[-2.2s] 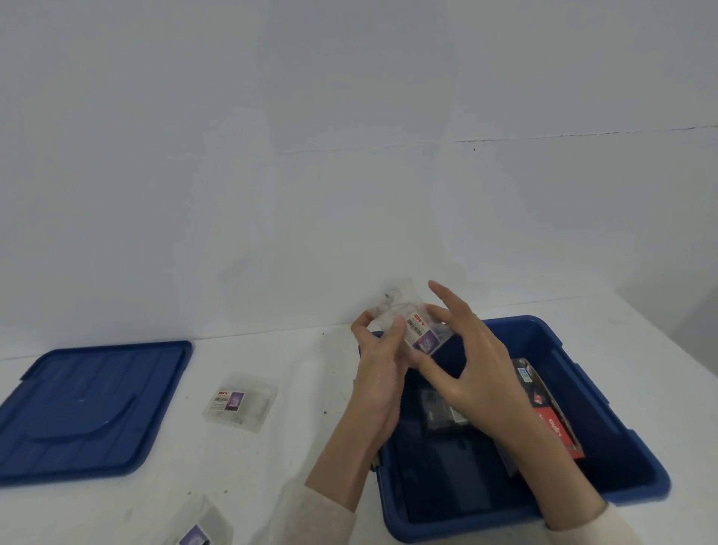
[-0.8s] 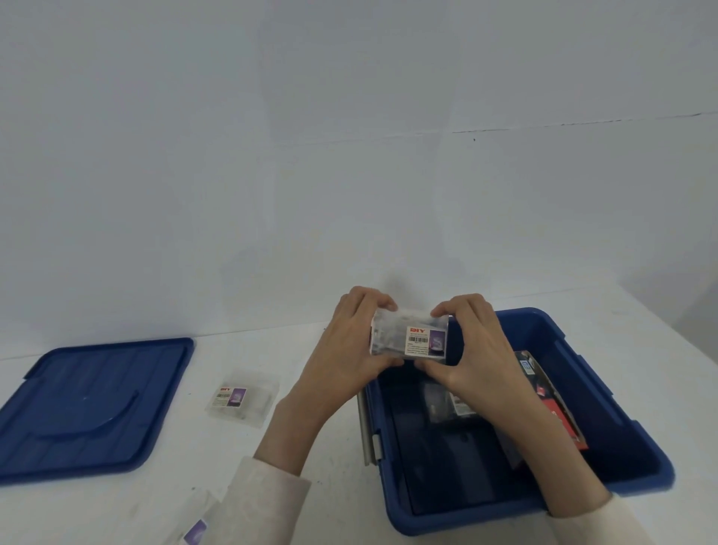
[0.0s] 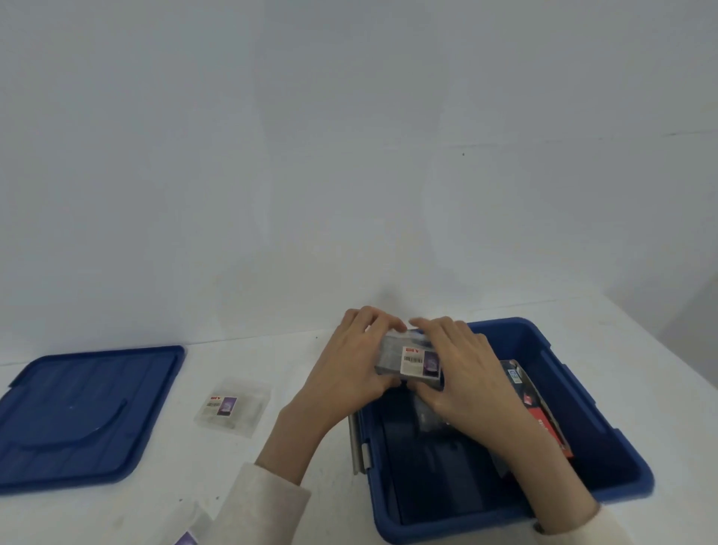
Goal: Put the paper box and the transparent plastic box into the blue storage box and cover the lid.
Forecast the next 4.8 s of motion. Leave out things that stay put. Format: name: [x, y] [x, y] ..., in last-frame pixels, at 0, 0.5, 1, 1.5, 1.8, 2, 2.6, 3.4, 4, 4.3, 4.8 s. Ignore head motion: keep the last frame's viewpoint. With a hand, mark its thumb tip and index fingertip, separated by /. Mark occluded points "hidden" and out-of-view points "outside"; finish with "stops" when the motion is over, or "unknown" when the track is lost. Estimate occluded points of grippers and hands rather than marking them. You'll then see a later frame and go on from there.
small transparent plastic box with purple label: [408, 357] [398, 424] [395, 426] [310, 415] stops
small transparent plastic box with purple label: [232, 409] [232, 409] [232, 409] [232, 409] [232, 409] [232, 409] [219, 402] [382, 438] [382, 441] [372, 447] [372, 447]
left hand: [409, 373]/[406, 321] [370, 362]/[392, 321] [372, 369]/[387, 339] [296, 370]/[319, 333] [226, 415]/[231, 353] [219, 448]/[241, 373] [216, 426]/[209, 378] [366, 434]/[379, 399] [372, 438]/[378, 386] [252, 381]/[260, 380] outside/[176, 502]
right hand: [409, 381]/[410, 334] [384, 435]/[391, 391] [409, 430]/[381, 391] [324, 402]/[321, 376] [298, 369]/[304, 373] [301, 367]/[309, 365] [313, 369]/[319, 363] [380, 302]/[376, 313] [361, 325]/[360, 325] [295, 395]/[292, 391] [289, 418]/[291, 403]

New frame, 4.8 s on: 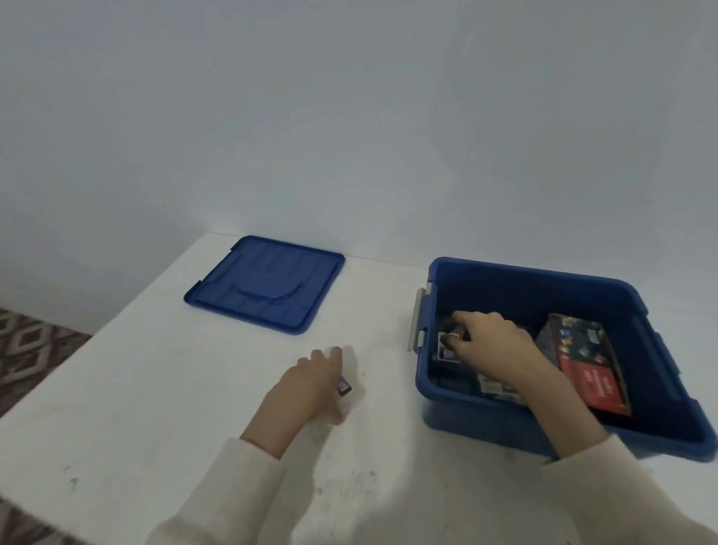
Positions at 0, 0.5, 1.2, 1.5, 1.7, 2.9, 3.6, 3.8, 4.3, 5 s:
small transparent plastic box with purple label: [504, 388] [504, 388] [511, 389] [514, 393] [505, 388] [525, 301] [534, 286] [537, 286] [493, 343] [469, 373]
small transparent plastic box with purple label: [339, 387] [524, 311] [488, 387] [498, 366] [509, 327] [513, 368] [532, 374] stops
left hand: [339, 416]/[337, 362] [514, 341]/[536, 284] [474, 387]/[496, 356] [485, 392]/[504, 353] [497, 366]/[505, 319] [532, 387]/[506, 356] [498, 381]/[500, 367] [497, 328]/[513, 312] [490, 333]/[495, 320] [467, 343]/[468, 341]
right hand: [444, 331]/[442, 321] [535, 298]/[525, 297] [499, 381]/[481, 344] [497, 387]/[481, 350] [494, 389]/[476, 350] [508, 312]/[518, 274] [512, 299]/[519, 259] [512, 298]/[518, 262] [497, 352]/[485, 322] [489, 366]/[477, 354]

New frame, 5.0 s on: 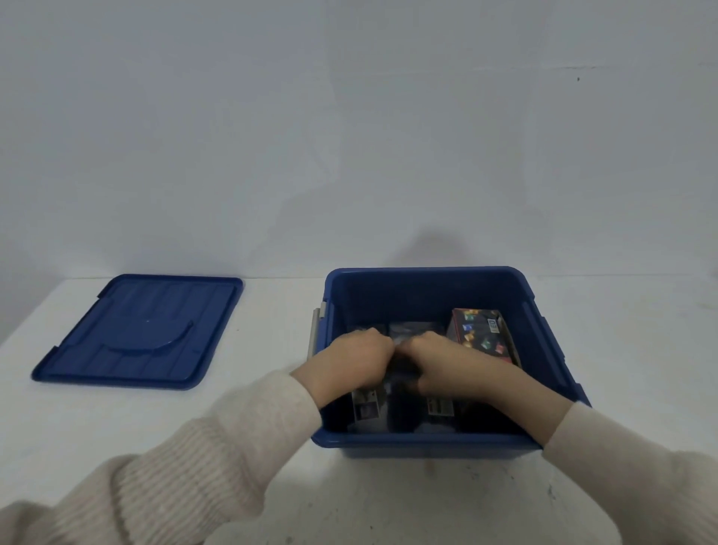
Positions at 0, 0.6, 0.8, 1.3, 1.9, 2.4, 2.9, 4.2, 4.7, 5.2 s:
small transparent plastic box with purple label: [370, 405] [351, 403] [351, 403] [351, 403] [351, 403] [351, 403] hidden hidden hidden hidden
blue plastic lid with black handle: [146, 329] [146, 329] [146, 329] [146, 329] [146, 341] [163, 124] [401, 313] [414, 340] stops
left hand: [375, 360]/[378, 355] [377, 314]/[391, 300] [348, 303]/[351, 258] [290, 276]/[287, 264] [200, 356]/[204, 336] outside [291, 308]/[305, 304] [302, 320]/[293, 280] [315, 307]/[327, 320] [323, 318]/[310, 311]
right hand: [399, 381]/[388, 368] [407, 385]/[381, 350] [412, 312]/[409, 301] [368, 341]/[367, 309] [366, 347]/[368, 323] [380, 288]/[386, 256] [511, 300]/[495, 279] [512, 334]/[501, 347] [512, 335]/[503, 348] [510, 334]/[499, 341]

